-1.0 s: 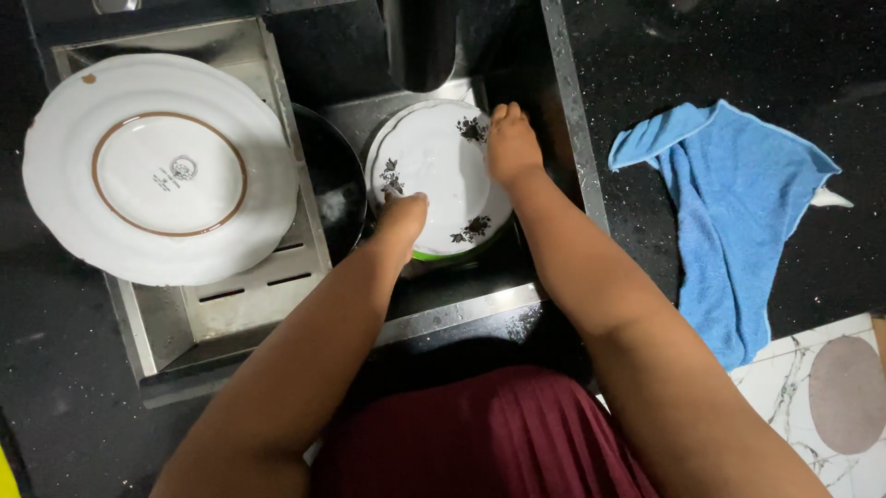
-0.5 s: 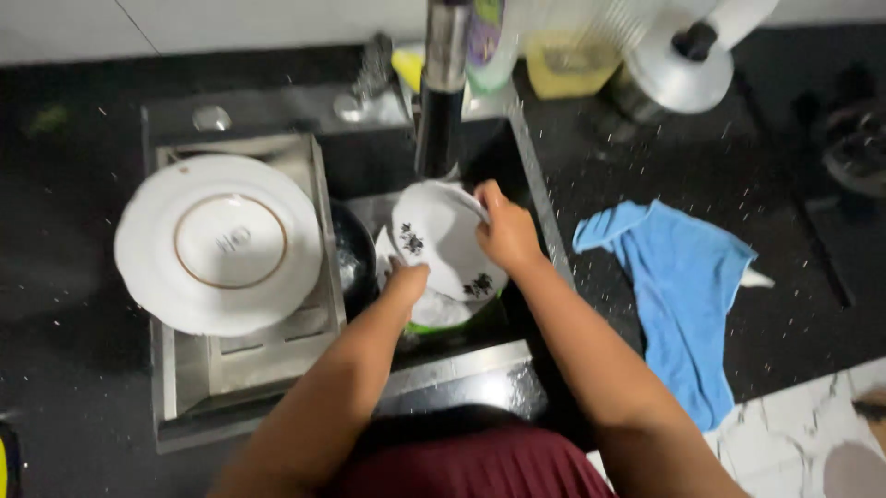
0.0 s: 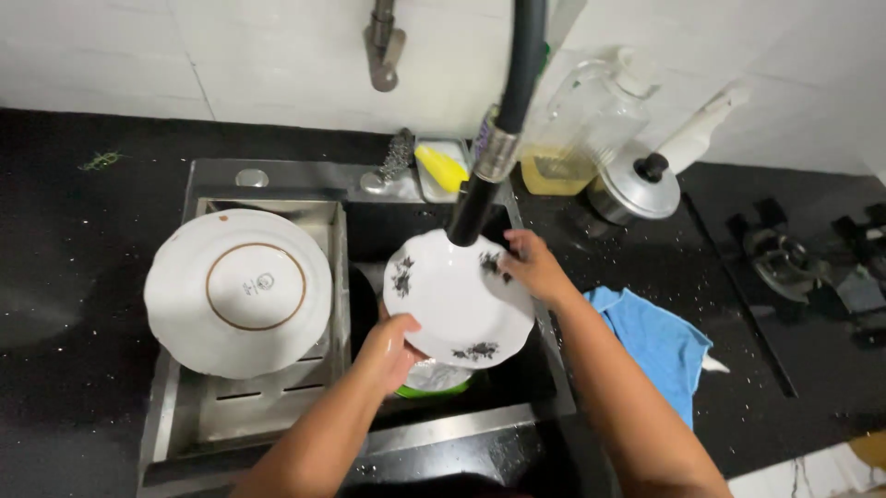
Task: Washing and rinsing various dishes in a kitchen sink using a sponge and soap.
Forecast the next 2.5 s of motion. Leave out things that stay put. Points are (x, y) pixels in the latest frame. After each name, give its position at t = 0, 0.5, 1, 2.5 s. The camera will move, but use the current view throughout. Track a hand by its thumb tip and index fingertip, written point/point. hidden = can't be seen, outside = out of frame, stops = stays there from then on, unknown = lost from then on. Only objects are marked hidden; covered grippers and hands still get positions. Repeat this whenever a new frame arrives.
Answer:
white plate with black flowers: (458, 297) (445, 326) (437, 320) (427, 314)
yellow sponge: (442, 167) (440, 191) (449, 185) (438, 309)
left hand: (416, 324)/(417, 296) (413, 341)/(404, 314) (402, 332)/(389, 308) (382, 313)/(376, 296)
right hand: (502, 261)/(507, 234) (437, 188)/(439, 174) (455, 178)/(454, 166) (431, 310)/(432, 285)

